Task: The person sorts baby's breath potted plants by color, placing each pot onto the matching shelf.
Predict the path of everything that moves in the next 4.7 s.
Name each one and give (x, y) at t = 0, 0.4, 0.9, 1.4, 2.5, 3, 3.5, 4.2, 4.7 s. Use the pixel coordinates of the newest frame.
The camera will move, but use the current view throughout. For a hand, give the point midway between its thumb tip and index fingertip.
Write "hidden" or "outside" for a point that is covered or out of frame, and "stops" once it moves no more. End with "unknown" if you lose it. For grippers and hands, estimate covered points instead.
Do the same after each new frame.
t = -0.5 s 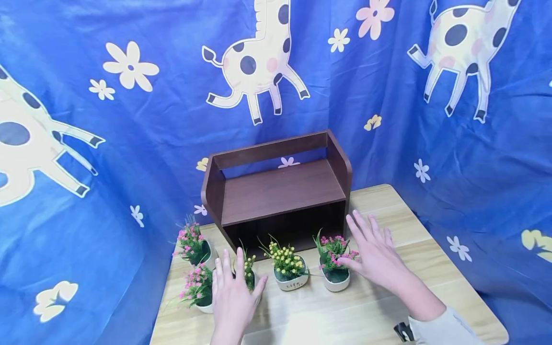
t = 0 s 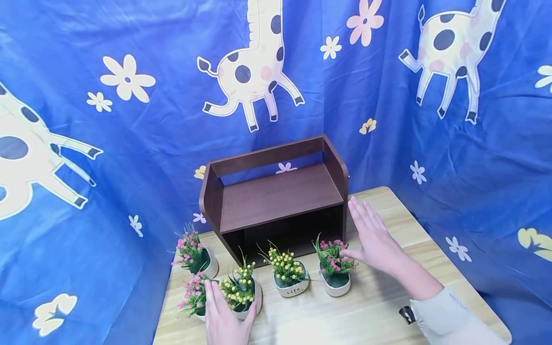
yellow baby's breath in white pot: (241, 292) (241, 292) (241, 292) (241, 292) (242, 284) (242, 284) (244, 285) (244, 281) (241, 276)
left hand: (220, 293) (214, 309) (216, 320) (221, 317) (232, 306) (229, 303) (231, 302) (231, 299) (227, 293)
right hand: (332, 229) (328, 212) unknown

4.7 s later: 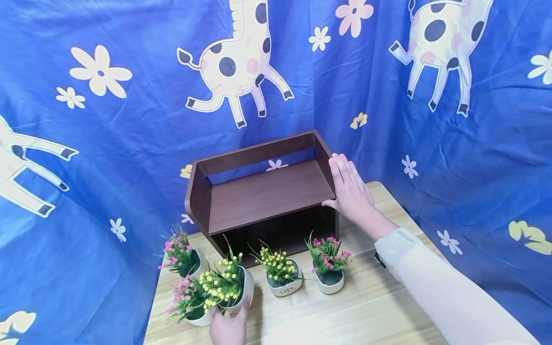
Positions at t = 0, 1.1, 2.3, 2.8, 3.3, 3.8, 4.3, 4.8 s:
yellow baby's breath in white pot: (228, 286) (226, 265) (234, 237) (234, 223) (234, 213) (231, 207) (228, 198) (229, 197)
left hand: (217, 300) (218, 281) (228, 252) (224, 239) (224, 230) (222, 222) (219, 213) (217, 215)

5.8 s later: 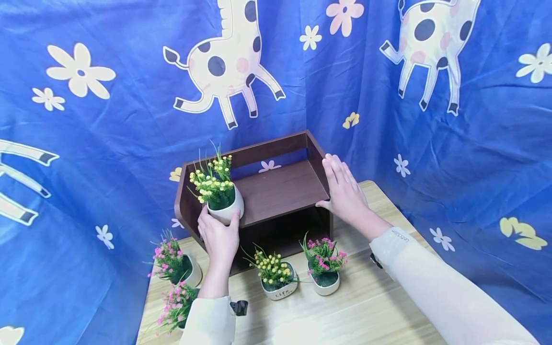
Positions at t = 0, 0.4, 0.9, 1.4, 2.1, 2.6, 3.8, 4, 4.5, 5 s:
left hand: (206, 208) (206, 205) (205, 202) (205, 202) (204, 209) (207, 219) (215, 259) (218, 265) (229, 281) (238, 288)

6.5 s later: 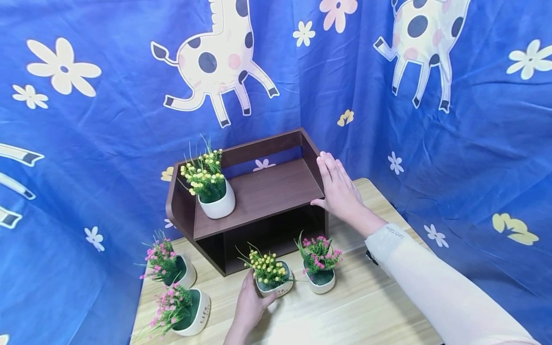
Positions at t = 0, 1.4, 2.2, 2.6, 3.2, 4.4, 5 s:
yellow baby's breath in white pot: (271, 273) (271, 273) (271, 272) (267, 269) (267, 269) (266, 264) (267, 261)
left hand: (250, 282) (254, 281) (254, 281) (251, 280) (251, 280) (249, 273) (250, 268)

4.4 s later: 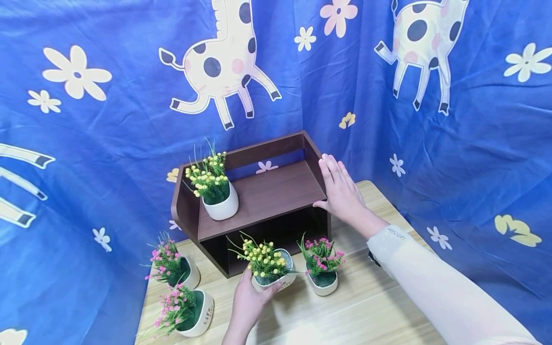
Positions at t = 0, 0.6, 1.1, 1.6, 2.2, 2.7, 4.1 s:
yellow baby's breath in white pot: (269, 265) (270, 261) (268, 256) (271, 250) (272, 242) (272, 235) (271, 205)
left hand: (252, 273) (253, 269) (253, 265) (256, 260) (258, 252) (257, 245) (252, 213)

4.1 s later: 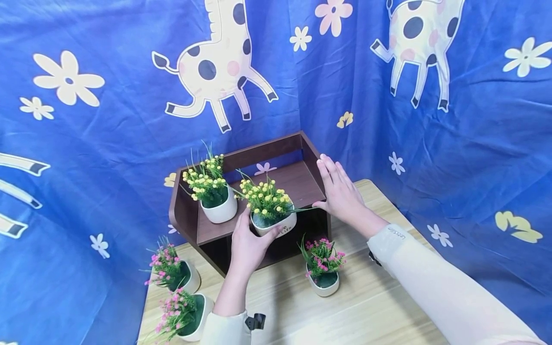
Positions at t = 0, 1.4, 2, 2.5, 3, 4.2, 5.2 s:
yellow baby's breath in white pot: (270, 207) (269, 190) (270, 185) (270, 181) (270, 177) (270, 172) (270, 171)
left hand: (251, 215) (249, 202) (250, 195) (250, 191) (251, 187) (250, 181) (249, 179)

